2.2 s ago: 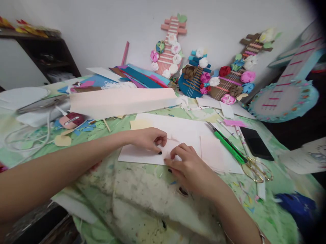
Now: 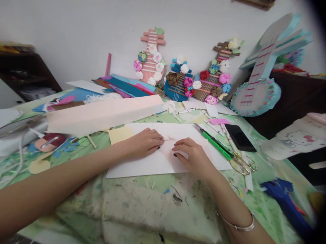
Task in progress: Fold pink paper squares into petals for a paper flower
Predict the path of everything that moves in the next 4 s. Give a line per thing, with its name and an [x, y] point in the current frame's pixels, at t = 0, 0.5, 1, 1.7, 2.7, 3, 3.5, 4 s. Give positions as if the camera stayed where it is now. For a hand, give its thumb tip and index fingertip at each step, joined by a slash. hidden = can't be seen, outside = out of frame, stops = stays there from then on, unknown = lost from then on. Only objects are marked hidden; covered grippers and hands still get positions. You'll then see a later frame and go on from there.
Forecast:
pale pink paper square: [169, 148] [161, 147] stops
left hand: [160, 146]/[166, 145] [157, 147]/[152, 149] [154, 153]/[155, 152] [154, 153]/[158, 151] [152, 148]/[158, 145] [151, 147]/[155, 147] [152, 146]/[152, 150] [152, 147]/[150, 151]
right hand: [178, 153]/[171, 151] [167, 153]/[162, 155] [170, 152]/[166, 152] [168, 150]/[165, 152] [170, 151]/[168, 149] [172, 150]/[167, 150] [171, 152]/[169, 153] [170, 150]/[171, 152]

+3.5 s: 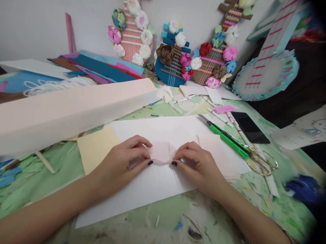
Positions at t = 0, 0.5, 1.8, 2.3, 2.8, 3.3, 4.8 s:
left hand: [148, 158]/[150, 163] [148, 158]/[146, 164] [146, 160]/[152, 164] [149, 161]/[151, 165] [148, 164]/[159, 165] [150, 169]/[157, 166] [149, 171]/[163, 164]
right hand: [176, 161]/[173, 163] [174, 158]/[177, 161] [177, 160]/[169, 162] [176, 164]/[169, 164] [176, 163]/[168, 162] [174, 169]/[168, 168] [177, 169]/[169, 167]

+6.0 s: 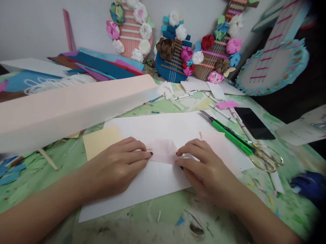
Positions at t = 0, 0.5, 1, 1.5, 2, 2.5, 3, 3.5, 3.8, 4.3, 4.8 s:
pale pink paper square: [163, 151] [164, 154] [163, 153] [158, 158] [164, 155] [166, 155] stops
left hand: [145, 163]/[152, 165] [140, 152]/[147, 154] [138, 149]/[142, 151] [154, 180]/[158, 150] [145, 158]/[159, 144] [153, 167]/[158, 165] [153, 169]/[161, 167] [158, 168]/[163, 169] [156, 162]/[158, 162] [155, 169]/[157, 164] [151, 159]/[154, 163]
right hand: [188, 166]/[176, 167] [192, 161]/[175, 161] [190, 163]/[176, 164] [175, 184]/[159, 185] [188, 158]/[177, 158] [184, 157]/[178, 161] [184, 158]/[177, 161] [184, 158]/[177, 160] [175, 170]/[174, 156] [183, 159]/[173, 159] [182, 158]/[177, 159]

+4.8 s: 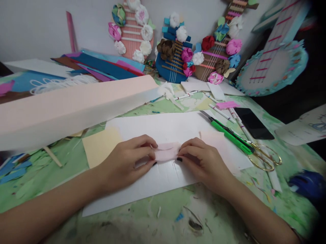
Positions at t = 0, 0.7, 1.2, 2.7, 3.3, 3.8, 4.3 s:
left hand: [152, 157]/[155, 161] [154, 154]/[152, 159] [155, 153]/[152, 160] [154, 163]/[157, 166] [153, 166]/[164, 161] [152, 166]/[157, 164] [147, 165]/[150, 170]
right hand: [182, 157]/[177, 158] [179, 153]/[180, 156] [179, 153]/[180, 157] [190, 158]/[185, 169] [179, 168]/[168, 166] [187, 162]/[179, 169] [193, 162]/[185, 168]

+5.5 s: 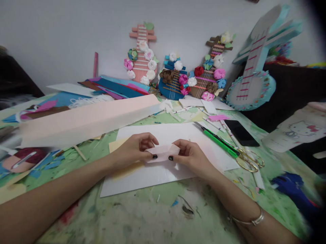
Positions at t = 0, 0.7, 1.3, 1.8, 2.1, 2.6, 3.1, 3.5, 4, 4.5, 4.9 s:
left hand: [153, 157]/[157, 147] [162, 154]/[162, 150] [162, 152]/[159, 151] [155, 154]/[160, 147] [154, 154]/[159, 149] [154, 153]/[159, 150] [151, 151]/[159, 152] [159, 152]/[161, 144] [164, 156]/[161, 153] [163, 155]/[159, 153] [161, 152]/[159, 150]
right hand: [170, 158]/[171, 152] [170, 152]/[171, 150] [171, 152]/[171, 150] [177, 154]/[173, 148] [177, 154]/[174, 150] [179, 155]/[173, 149] [184, 153]/[176, 151] [174, 153]/[177, 145] [168, 158]/[166, 152] [169, 157]/[170, 154] [171, 155]/[170, 152]

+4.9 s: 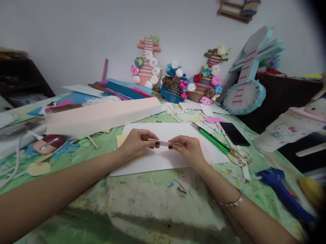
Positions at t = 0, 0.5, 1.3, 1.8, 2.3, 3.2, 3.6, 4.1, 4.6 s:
left hand: [161, 143]/[159, 141] [160, 142]/[159, 141] [158, 138]/[158, 138] [158, 138]/[158, 137] [159, 137]/[159, 137] [158, 135]/[158, 136] [155, 129]/[156, 136] [155, 131]/[153, 137] [161, 141]/[160, 139]

